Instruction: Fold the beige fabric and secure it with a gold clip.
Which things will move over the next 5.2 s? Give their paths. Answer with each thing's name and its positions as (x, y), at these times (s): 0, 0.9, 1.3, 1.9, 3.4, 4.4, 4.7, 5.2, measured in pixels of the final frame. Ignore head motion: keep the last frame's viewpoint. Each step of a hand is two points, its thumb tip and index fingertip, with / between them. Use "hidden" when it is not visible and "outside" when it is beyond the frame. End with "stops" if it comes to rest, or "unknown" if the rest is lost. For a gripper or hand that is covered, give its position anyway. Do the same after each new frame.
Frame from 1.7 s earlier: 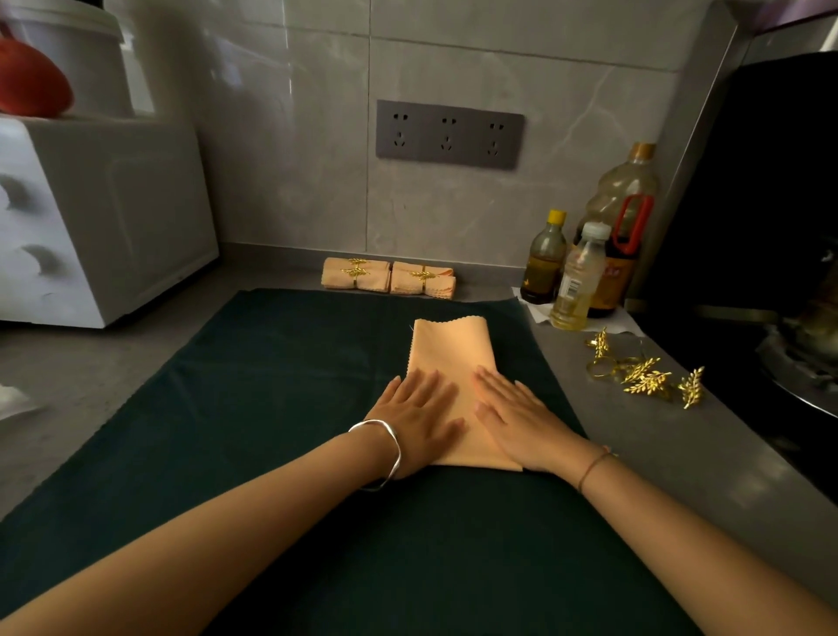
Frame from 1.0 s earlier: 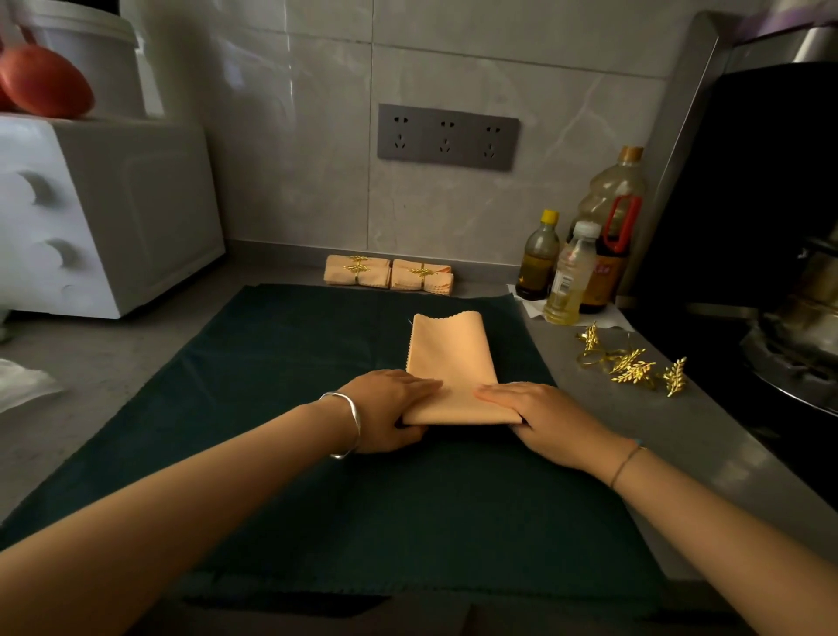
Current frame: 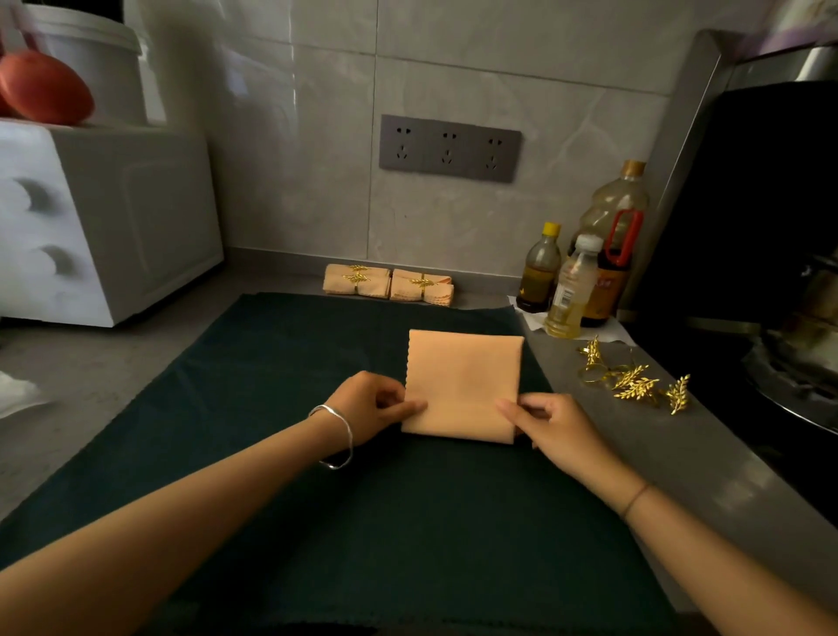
beige cloth napkin: (462, 387) (462, 405) (466, 408) (457, 410) (460, 419) stops
left hand: (423, 403)/(407, 419) (436, 365)/(437, 363) (455, 404)/(446, 370) (459, 410)/(446, 371) (425, 428)/(407, 435) (446, 394)/(448, 392) (454, 413)/(470, 389) (445, 435)/(469, 401)
right hand: (495, 402)/(492, 411) (484, 386)/(496, 404) (485, 386)/(495, 374) (464, 401)/(461, 366) (502, 435)/(499, 417) (482, 417)/(464, 383) (481, 423)/(465, 389) (499, 448)/(484, 415)

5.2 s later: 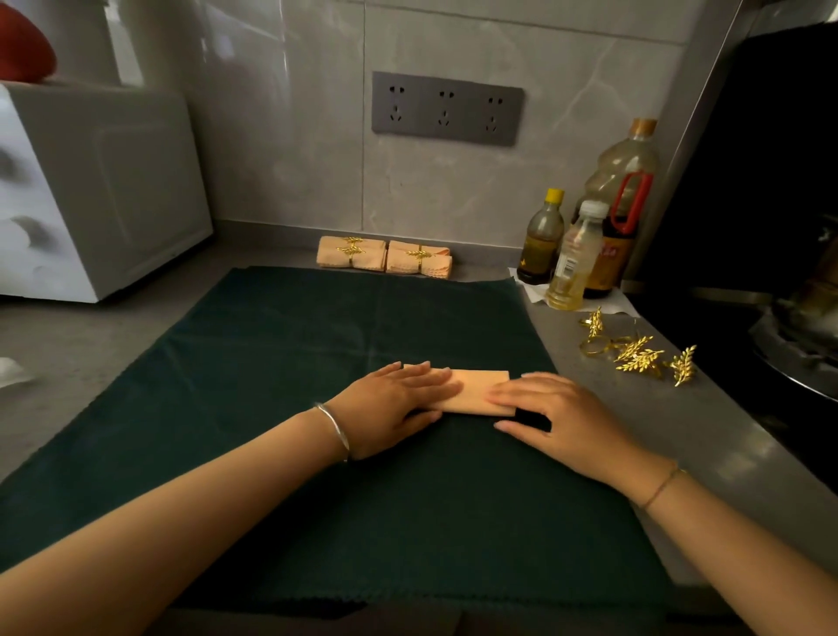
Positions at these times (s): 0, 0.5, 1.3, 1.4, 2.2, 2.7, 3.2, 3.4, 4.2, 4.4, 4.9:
beige cloth napkin: (458, 391) (455, 385) (462, 378) (463, 379) (474, 357) (485, 345) (456, 334) (454, 342) (441, 375) (445, 367) (449, 363)
gold leaf napkin ring: (594, 348) (594, 348) (594, 348) (594, 348) (594, 348) (602, 345) (508, 338) (501, 329) (478, 353) (476, 345) (477, 357)
left hand: (441, 409)/(465, 374) (432, 395)/(435, 380) (495, 383)/(483, 360) (501, 387)/(484, 364) (481, 364)/(482, 347) (498, 350)/(495, 332) (470, 341)/(469, 318) (471, 350)/(470, 329) (464, 372)/(469, 368) (466, 370)/(470, 352) (470, 373)/(475, 341)
right hand: (496, 422)/(481, 389) (496, 404)/(487, 388) (488, 369)/(484, 365) (487, 370)/(483, 365) (508, 366)/(503, 345) (580, 346)/(601, 324) (489, 351)/(499, 307) (487, 352)/(500, 314) (472, 379)/(471, 334) (476, 364)/(476, 321) (482, 377)/(482, 347)

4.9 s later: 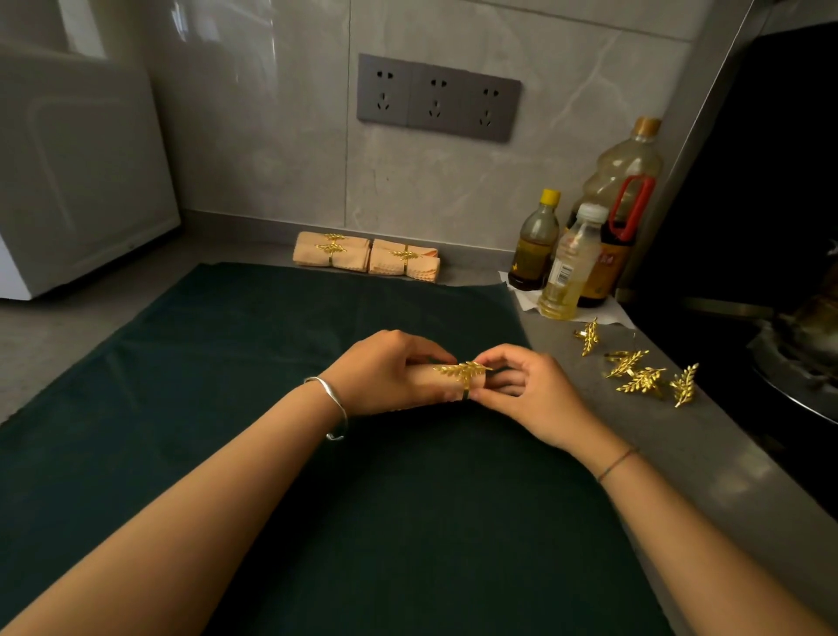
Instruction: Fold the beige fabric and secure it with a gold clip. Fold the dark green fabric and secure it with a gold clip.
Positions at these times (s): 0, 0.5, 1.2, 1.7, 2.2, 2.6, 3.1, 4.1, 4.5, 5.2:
beige cloth napkin: (432, 380) (446, 369) (450, 380) (448, 379) (452, 383) (451, 381) (406, 301) (409, 235) stops
gold leaf napkin ring: (463, 375) (447, 363) (449, 374) (452, 377) (453, 377) (454, 376) (407, 294) (408, 229) stops
left hand: (456, 393)/(462, 355) (451, 384)/(450, 341) (430, 398)/(435, 362) (432, 397)/(435, 362) (421, 383)/(431, 355) (424, 394)/(427, 360) (372, 309)/(374, 276) (379, 239)/(377, 224) (394, 280)/(380, 247) (398, 504)/(393, 412)
right hand: (469, 397)/(469, 364) (483, 386)/(486, 358) (452, 401)/(450, 346) (443, 399)/(447, 363) (481, 400)/(478, 356) (480, 402)/(470, 364) (439, 315)/(440, 285) (433, 240)/(436, 226) (440, 252)/(445, 235) (438, 470)/(435, 413)

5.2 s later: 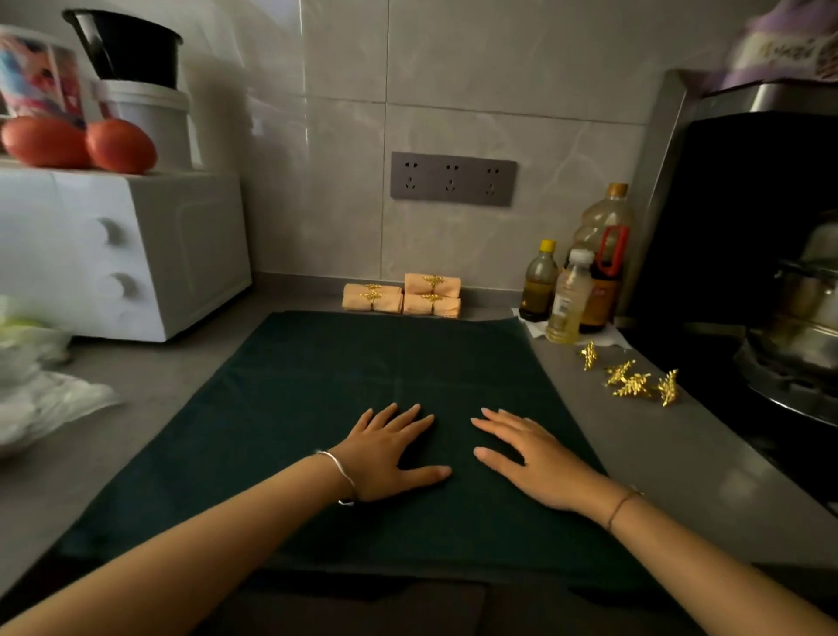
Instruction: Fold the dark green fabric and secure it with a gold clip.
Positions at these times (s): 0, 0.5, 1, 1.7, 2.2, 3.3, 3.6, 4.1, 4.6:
dark green cloth napkin: (390, 407) (390, 407) (394, 396) (415, 395) (436, 450) (423, 426) (413, 418) (416, 406) (417, 404)
left hand: (446, 469)/(436, 410) (411, 579)/(432, 468) (395, 533)/(417, 475) (302, 412)/(304, 421) (320, 385)/(322, 390) (350, 344)/(348, 323) (392, 397)/(390, 371) (383, 406)/(382, 375) (336, 400)/(324, 368)
right hand: (473, 447)/(467, 410) (496, 596)/(467, 507) (490, 544)/(467, 518) (547, 428)/(545, 444) (541, 379)/(535, 384) (493, 353)/(492, 336) (429, 371)/(424, 354) (404, 403)/(406, 378) (514, 405)/(528, 379)

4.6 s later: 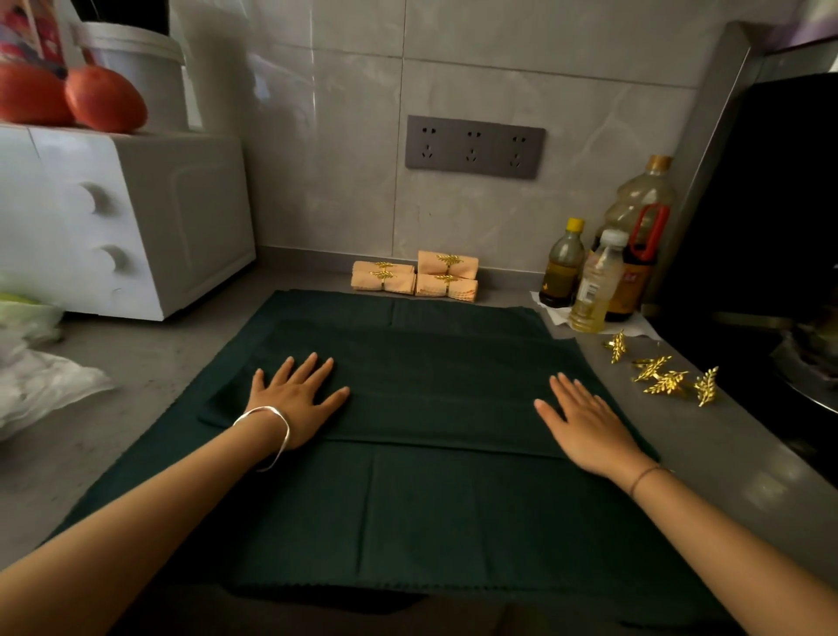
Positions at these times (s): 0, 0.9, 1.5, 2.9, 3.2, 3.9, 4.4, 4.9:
dark green cloth napkin: (426, 387) (418, 384) (439, 386) (440, 390) (444, 390) stops
left hand: (344, 388)/(331, 353) (367, 443)/(377, 383) (356, 393)/(359, 401) (449, 375)/(444, 352) (443, 380)/(439, 351) stops
right hand: (536, 399)/(551, 371) (506, 452)/(486, 394) (542, 407)/(536, 424) (514, 370)/(520, 370) (471, 359)/(466, 341) (535, 385)/(548, 358) (574, 382)/(582, 368) (575, 373)/(580, 378)

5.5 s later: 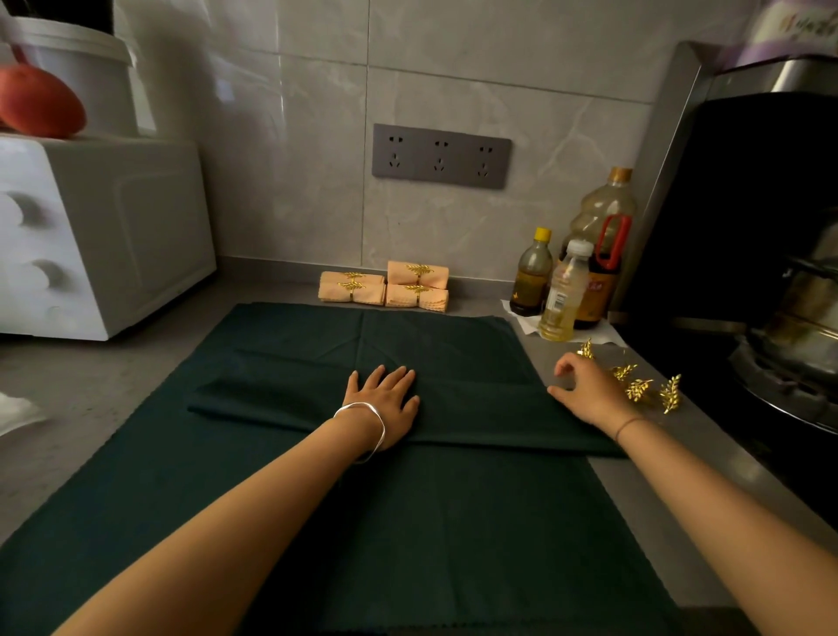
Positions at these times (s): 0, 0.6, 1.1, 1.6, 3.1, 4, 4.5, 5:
dark green cloth napkin: (419, 409) (415, 410) (402, 410) (405, 402) (440, 440) (447, 449) (456, 361) (464, 375)
left hand: (418, 394)/(413, 366) (411, 392)/(407, 363) (302, 378)/(301, 352) (377, 360)/(375, 352) (410, 433)/(397, 422) (459, 393)/(476, 441) (406, 349)/(409, 392) (420, 395)/(415, 410)
right hand: (547, 388)/(552, 378) (419, 386)/(423, 363) (418, 387)/(421, 364) (409, 381)/(418, 355) (499, 426)/(478, 409) (473, 489)/(453, 484) (488, 308)/(482, 306) (490, 365)/(493, 364)

